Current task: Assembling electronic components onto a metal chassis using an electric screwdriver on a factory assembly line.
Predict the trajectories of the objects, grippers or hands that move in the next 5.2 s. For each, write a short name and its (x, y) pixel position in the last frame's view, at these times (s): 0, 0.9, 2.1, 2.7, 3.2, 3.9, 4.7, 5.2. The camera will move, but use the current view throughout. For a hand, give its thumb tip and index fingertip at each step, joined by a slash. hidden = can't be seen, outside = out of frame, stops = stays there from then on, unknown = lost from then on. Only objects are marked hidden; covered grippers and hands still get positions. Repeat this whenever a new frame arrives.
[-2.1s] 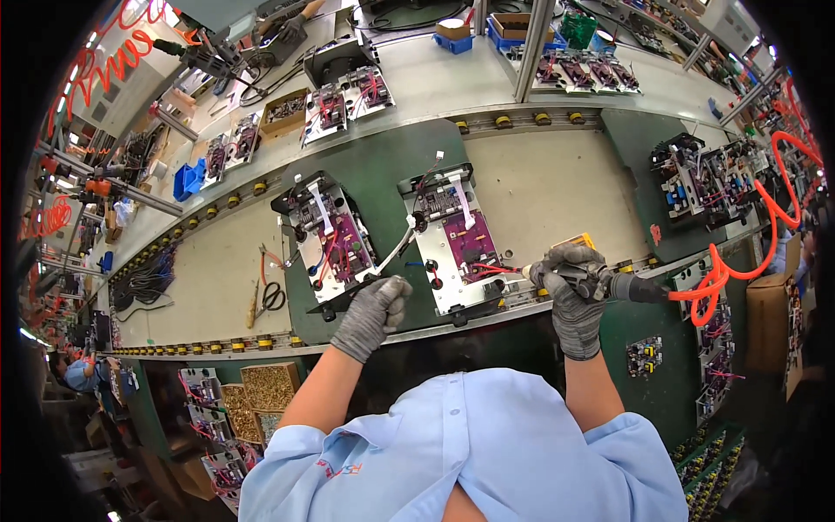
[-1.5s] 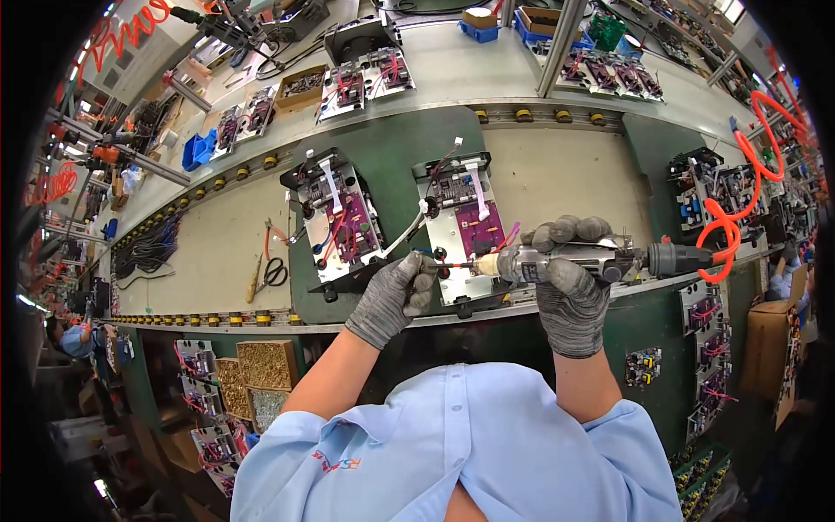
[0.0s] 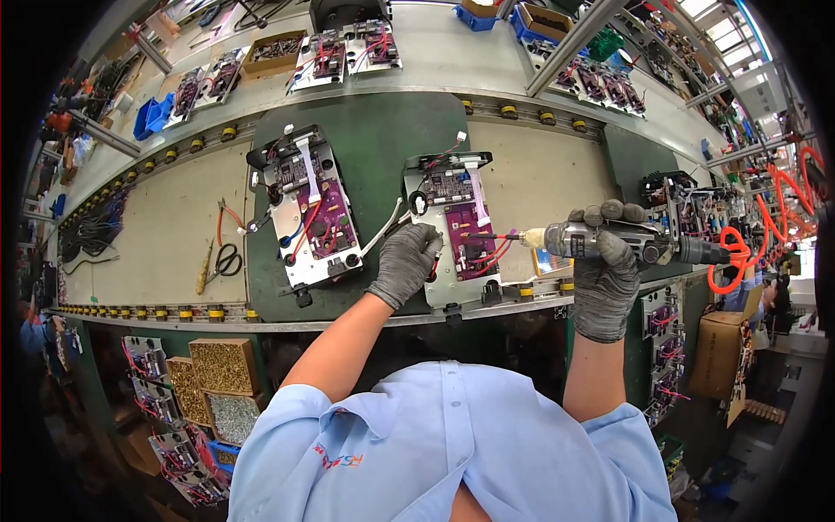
pneumatic screwdriver with orange coiled hose: (613, 243) (569, 232) (523, 191) (591, 232) (625, 298) (617, 286) (621, 279) (623, 268)
left hand: (440, 243)/(434, 238) (454, 240)/(441, 241) (451, 251)/(440, 251) (451, 238)/(421, 237) (417, 251)/(426, 240) (410, 261)/(422, 264) (439, 258)/(445, 278) (455, 252)/(454, 287)
right hand: (611, 246)/(632, 210) (541, 224)/(557, 199) (471, 213)/(477, 180) (526, 235)/(548, 203) (579, 289)/(603, 263) (596, 292)/(618, 249) (601, 286)/(621, 245) (615, 275)/(628, 234)

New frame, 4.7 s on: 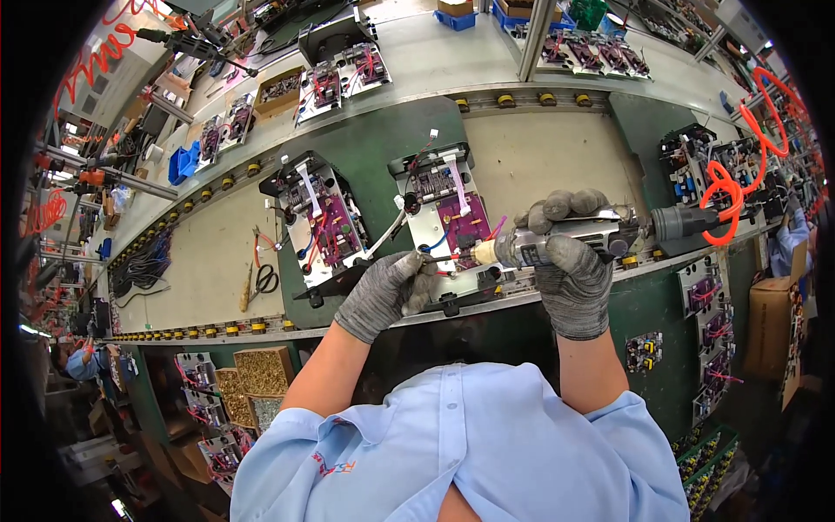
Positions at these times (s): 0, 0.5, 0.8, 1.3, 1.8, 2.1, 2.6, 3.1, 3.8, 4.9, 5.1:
pneumatic screwdriver with orange coiled hose: (584, 239) (610, 222) (628, 221) (647, 217) (674, 162) (647, 119) (599, 123) (517, 112) (538, 117) (600, 311) (590, 301)
left hand: (414, 250)/(431, 270) (430, 242)/(439, 277) (433, 234)/(444, 271) (445, 279)/(441, 267) (451, 241)/(435, 240) (458, 229)/(441, 231) (460, 230)/(440, 232) (461, 233)/(447, 232) (440, 257)/(429, 256) (424, 204)/(411, 212) (374, 291)/(389, 282)
right hand: (560, 250)/(579, 200) (586, 236)/(598, 189) (583, 245)/(605, 199) (622, 231)/(640, 192) (619, 220)/(645, 185) (578, 189)/(600, 165) (529, 180)/(551, 157) (460, 165)/(463, 139) (494, 129)/(481, 108) (571, 306)/(583, 295) (575, 297)/(580, 286)

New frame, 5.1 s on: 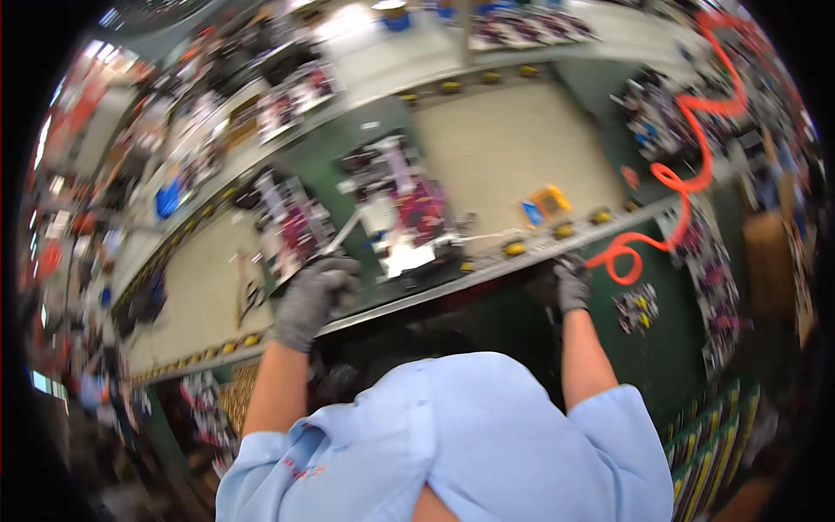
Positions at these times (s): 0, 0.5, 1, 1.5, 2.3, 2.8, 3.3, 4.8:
small circuit board with yellow component: (626, 312) (626, 312) (626, 312) (626, 312) (629, 311) (635, 361) (306, 320) (266, 243)
small circuit board with yellow component: (645, 305) (645, 305) (645, 305) (645, 305) (649, 302) (651, 327) (304, 325) (245, 237)
left hand: (341, 277)/(355, 268) (346, 385)/(351, 379) (285, 423)/(296, 427) (303, 379)/(314, 382) (440, 354)/(442, 355) (461, 348)/(462, 343) (330, 292)/(334, 284) (260, 234)/(267, 229)
right hand: (559, 268)/(563, 256) (583, 273)/(591, 268) (558, 324)/(565, 314) (610, 315)/(615, 308) (639, 310)/(644, 305) (656, 338)/(661, 331) (345, 303)/(356, 254) (274, 243)/(287, 221)

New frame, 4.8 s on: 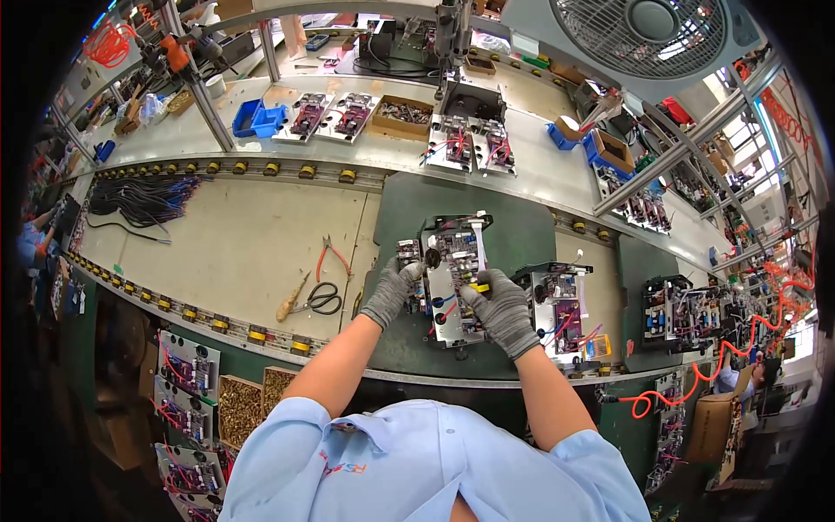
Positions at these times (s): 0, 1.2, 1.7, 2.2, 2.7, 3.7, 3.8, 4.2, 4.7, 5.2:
pneumatic screwdriver with orange coiled hose: (604, 397) (604, 397) (604, 397) (604, 397) (602, 394) (598, 390) (600, 389) (660, 400) (536, 400) (510, 389)
small circuit board with yellow component: (412, 271) (382, 292) (477, 286) (448, 287) stops
small circuit board with yellow component: (475, 281) (447, 296) (540, 317) (546, 330) (540, 318) (552, 321) stops
left hand: (422, 263)/(419, 258) (386, 280)/(389, 277) (552, 332)/(539, 306) (518, 357)/(507, 345) (486, 390)/(479, 382) (461, 411)/(452, 406) (458, 414)/(448, 410) (431, 401)/(427, 396) (274, 436)/(269, 435) (248, 402)/(236, 393)
right hand: (463, 292)/(479, 278) (434, 305)/(447, 284) (539, 328)/(547, 307) (543, 333)/(549, 324) (537, 329)/(543, 312) (585, 392)/(595, 388) (587, 391)/(596, 387) (650, 391)/(654, 379) (521, 387)/(530, 362) (502, 375)/(506, 348)

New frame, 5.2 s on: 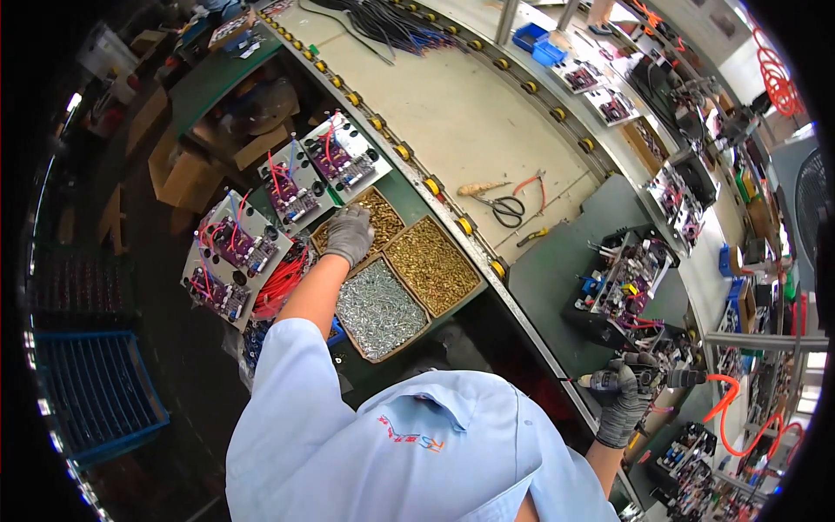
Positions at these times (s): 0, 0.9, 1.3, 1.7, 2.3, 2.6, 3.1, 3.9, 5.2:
pneumatic screwdriver with orange coiled hose: (639, 380) (638, 381) (643, 389) (638, 387) (625, 405) (616, 389) (617, 395) (660, 409) (750, 340)
left hand: (368, 229)/(363, 213) (386, 321)/(385, 307) (430, 283)/(427, 261) (425, 266)/(425, 256) (292, 283)/(290, 282) (320, 315)/(310, 300) (316, 307)/(311, 296) (326, 293)/(332, 293) (626, 266)/(618, 285)
right hand: (626, 370)/(639, 354) (618, 372)/(631, 357) (608, 378)/(623, 368) (598, 371)/(612, 361) (611, 389)/(621, 378) (602, 376)/(618, 363) (605, 383)/(618, 369) (634, 397)/(649, 380) (723, 343)/(735, 333)

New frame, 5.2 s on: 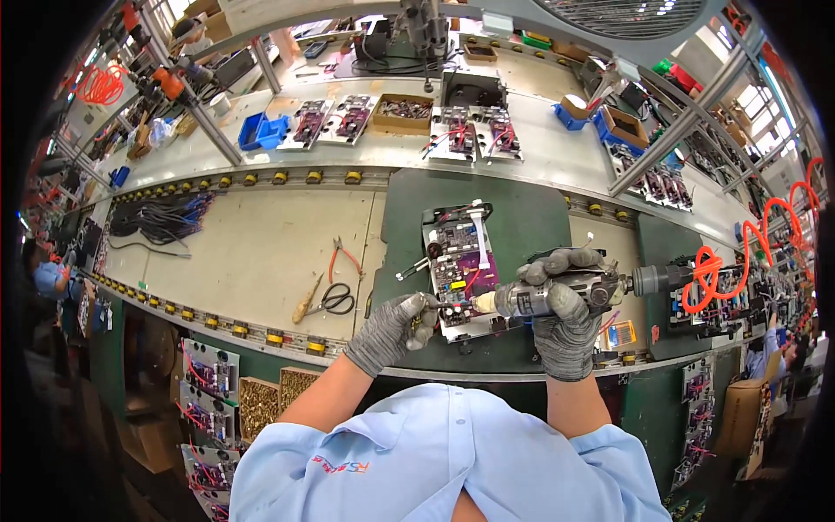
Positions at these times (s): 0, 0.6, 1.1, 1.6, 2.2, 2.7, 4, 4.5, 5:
pneumatic screwdriver with orange coiled hose: (574, 291) (566, 274) (559, 258) (537, 241) (521, 233) (521, 229) (477, 221) (559, 253) (578, 278)
left hand: (416, 294)/(434, 305) (422, 284)/(436, 298) (428, 276)/(445, 298) (430, 272)/(450, 298) (420, 271)/(441, 285) (429, 276)/(442, 292) (448, 285)/(445, 288) (403, 295)/(415, 296) (414, 297)/(432, 301)
right hand: (558, 296)/(576, 257) (546, 282)/(568, 240) (547, 266)/(562, 228) (526, 253)/(537, 210) (512, 243)/(527, 197) (506, 246)/(515, 201) (443, 237)/(447, 211) (518, 263)/(526, 234) (558, 286)/(567, 251)

